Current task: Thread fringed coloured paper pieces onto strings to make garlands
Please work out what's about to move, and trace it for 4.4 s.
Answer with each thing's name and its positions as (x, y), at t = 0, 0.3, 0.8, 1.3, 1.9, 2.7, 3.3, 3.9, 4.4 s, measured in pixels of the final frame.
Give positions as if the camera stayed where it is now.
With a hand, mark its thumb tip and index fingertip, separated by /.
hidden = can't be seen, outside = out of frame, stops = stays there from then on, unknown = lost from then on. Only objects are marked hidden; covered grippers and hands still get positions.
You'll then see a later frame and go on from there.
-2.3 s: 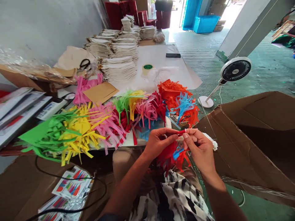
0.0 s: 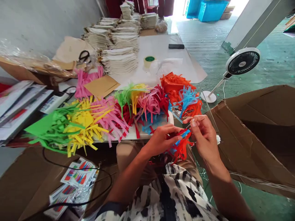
string of multicoloured paper tassels: (181, 146) (178, 153) (172, 152) (177, 148) (181, 150) (184, 146) (180, 147) (179, 148) (178, 149)
left hand: (184, 138)/(186, 134) (183, 150)/(178, 150) (165, 113)/(173, 103) (173, 111)/(178, 112) (183, 92)/(185, 94) (182, 103)/(183, 105) (161, 92)/(168, 89) (148, 112)/(147, 112) (145, 108)/(147, 106)
right hand: (192, 122)/(191, 124) (192, 122)/(192, 124) (185, 126)/(185, 129) (189, 123)/(188, 125) (196, 124)/(195, 126) (199, 122)/(198, 123) (197, 122)/(196, 124) (193, 123)/(193, 126) (191, 124)/(192, 126)

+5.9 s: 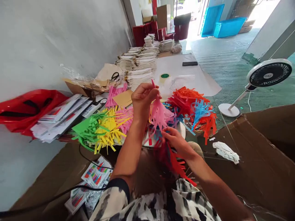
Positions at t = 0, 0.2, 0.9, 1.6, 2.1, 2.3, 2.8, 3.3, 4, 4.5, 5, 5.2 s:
string of multicoloured paper tassels: (171, 158) (166, 153) (183, 162) (185, 162) (186, 164) (186, 165) (187, 164) (184, 163) (195, 158) (190, 150) (191, 152) (191, 153)
pink fringed paper tassel: (159, 114) (142, 121) (169, 158) (173, 157) (175, 152) (175, 154) (176, 155) (176, 159) (183, 151) (175, 147) stops
left hand: (158, 88)/(155, 88) (130, 92)/(134, 93) (186, 138)/(182, 135) (189, 140)/(184, 139) (185, 132)/(182, 137) (185, 132)/(183, 138) (186, 134)/(184, 139) (189, 142)/(182, 139) (193, 149)/(192, 145) (154, 124)/(150, 121) (150, 100)/(147, 99) (149, 88)/(144, 91)
right hand: (159, 130)/(162, 134) (158, 118)/(158, 121) (193, 138)/(193, 139) (189, 136)/(187, 137) (191, 137)/(190, 130) (192, 137)/(192, 129) (191, 137)/(191, 129) (190, 137)/(187, 136) (207, 121)/(208, 124) (210, 116)/(212, 119) (206, 120)/(206, 123) (207, 121)/(208, 124)

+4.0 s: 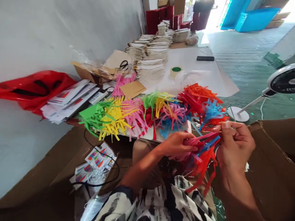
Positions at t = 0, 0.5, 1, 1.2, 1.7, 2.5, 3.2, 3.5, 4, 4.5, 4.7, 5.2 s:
string of multicoloured paper tassels: (202, 160) (198, 151) (198, 153) (198, 154) (198, 153) (192, 156) (192, 158) (190, 155) (189, 154) (191, 153) (190, 155) (194, 154)
pink fringed paper tassel: (189, 151) (181, 146) (181, 147) (182, 147) (183, 147) (183, 154) (182, 154) (181, 152) (180, 152) (182, 152) (181, 154) (186, 150)
yellow fringed paper tassel: (161, 101) (161, 101) (164, 99) (164, 98) (168, 98) (173, 139) (173, 139) (171, 140) (169, 141) (170, 141) (173, 141) (174, 140)
left hand: (200, 151)/(199, 146) (160, 119)/(157, 115) (161, 93)/(158, 92) (162, 80)/(155, 82) (152, 56)/(161, 62) (197, 133)/(191, 130) (195, 131)/(190, 129) (194, 128)/(190, 126) (195, 128)/(189, 128) (195, 128)/(189, 128) (194, 125)/(189, 128) (193, 121)/(189, 125)
right hand: (223, 123)/(222, 127) (227, 119)/(228, 122) (221, 123)/(220, 125) (222, 124)/(221, 126) (223, 125)/(221, 127) (197, 126)/(193, 129) (196, 125)/(193, 127) (197, 123)/(193, 126) (195, 123)/(192, 124) (193, 125)/(191, 125) (194, 123)/(193, 125) (196, 126)/(200, 113)

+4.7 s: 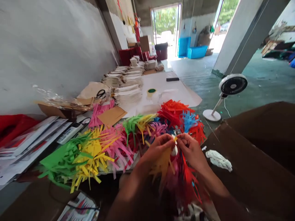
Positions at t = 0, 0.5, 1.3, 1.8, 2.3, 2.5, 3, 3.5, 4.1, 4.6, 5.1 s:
string of multicoloured paper tassels: (182, 174) (184, 173) (180, 172) (180, 170) (188, 162) (190, 164) (189, 166) (187, 167) (185, 165) (178, 169) (175, 168)
pink fringed paper tassel: (173, 177) (175, 170) (173, 172) (175, 170) (181, 166) (185, 170) (182, 176) (178, 176) (179, 175) hidden hidden
yellow fringed paper tassel: (163, 163) (163, 161) (164, 165) (162, 166) (169, 159) (178, 157) (174, 158) (172, 159) (171, 160) (167, 170) (164, 168)
green fringed paper tassel: (131, 125) (131, 125) (131, 125) (131, 125) (131, 125) (131, 125) (132, 126) (133, 120) (161, 136) (170, 139) (169, 137)
left hand: (176, 141)/(174, 144) (174, 138)/(173, 142) (179, 145)/(173, 140) (180, 149)/(174, 143) (180, 154)/(175, 156) (175, 170)/(174, 166) (133, 141)/(140, 140) (128, 106)/(126, 105) (169, 123)/(169, 120) (176, 131)/(175, 132) (171, 130)/(172, 129)
right hand: (177, 139)/(177, 140) (178, 141)/(179, 127) (177, 141)/(175, 131) (181, 137)/(181, 138) (195, 121)/(197, 123) (202, 119)/(204, 120) (199, 122)/(202, 123) (197, 123)/(198, 124) (192, 123)/(192, 125) (176, 128)/(175, 128) (172, 127)/(172, 129)

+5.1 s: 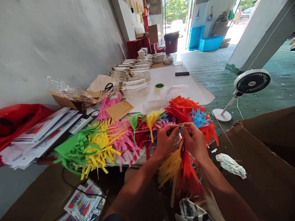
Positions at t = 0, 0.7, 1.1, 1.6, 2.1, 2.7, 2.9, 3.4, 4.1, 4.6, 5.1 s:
string of multicoloured paper tassels: (183, 168) (182, 169) (183, 169) (182, 168) (181, 165) (180, 164) (180, 165) (180, 166) (180, 165) (179, 164) (186, 162)
green fringed paper tassel: (177, 135) (177, 133) (178, 135) (171, 143) (170, 138) (171, 139) (170, 139) (171, 140) (172, 139) (174, 138) (180, 134)
left hand: (180, 128)/(181, 127) (180, 127)/(178, 128) (183, 132)/(181, 131) (181, 130)/(175, 128) (172, 122)/(172, 127) (175, 124)/(173, 127) (174, 123)/(173, 127) (174, 123)/(172, 128) (178, 127)/(177, 124) (176, 127)/(177, 129) (186, 140)/(185, 139)
right hand: (181, 126)/(180, 127) (180, 126)/(180, 127) (182, 126)/(181, 127) (179, 128)/(178, 120) (181, 127)/(182, 130) (180, 127)/(181, 130) (180, 127)/(181, 131) (179, 128)/(180, 132) (179, 128)/(180, 131) (175, 131)/(176, 130) (184, 124)/(184, 128)

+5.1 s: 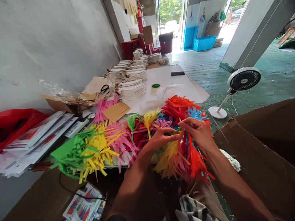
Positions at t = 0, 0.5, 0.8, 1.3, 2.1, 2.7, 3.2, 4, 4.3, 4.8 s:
string of multicoloured paper tassels: (183, 158) (181, 160) (179, 163) (178, 166) (174, 157) (174, 152) (171, 153) (176, 156) (179, 155) (177, 157)
pink fringed paper tassel: (182, 162) (177, 161) (175, 165) (171, 168) (166, 160) (169, 157) (166, 155) hidden hidden hidden
yellow fringed paper tassel: (168, 160) (163, 161) (163, 164) (160, 165) hidden hidden hidden hidden hidden hidden
green fringed paper tassel: (177, 132) (175, 132) (174, 134) (175, 136) (186, 141) (184, 141) (176, 138) hidden hidden hidden
orange fringed paper tassel: hidden hidden hidden hidden (211, 128) (206, 127) (199, 111) (176, 151) (172, 153) (169, 155)
left hand: (182, 137)/(182, 137) (179, 136)/(178, 137) (185, 143)/(180, 143) (188, 151)/(185, 151) (193, 148)/(196, 130) (200, 130)/(198, 132) (201, 98)/(194, 100) (196, 132)/(195, 134) (190, 129)/(190, 135) (192, 133)/(188, 125)
right hand: (180, 122)/(180, 126) (179, 124)/(179, 126) (177, 125)/(178, 127) (177, 124)/(178, 126) (206, 141)/(203, 146) (199, 144)/(195, 147) (197, 143)/(194, 147) (200, 132)/(199, 140) (197, 127)/(194, 131) (191, 127)/(189, 130)

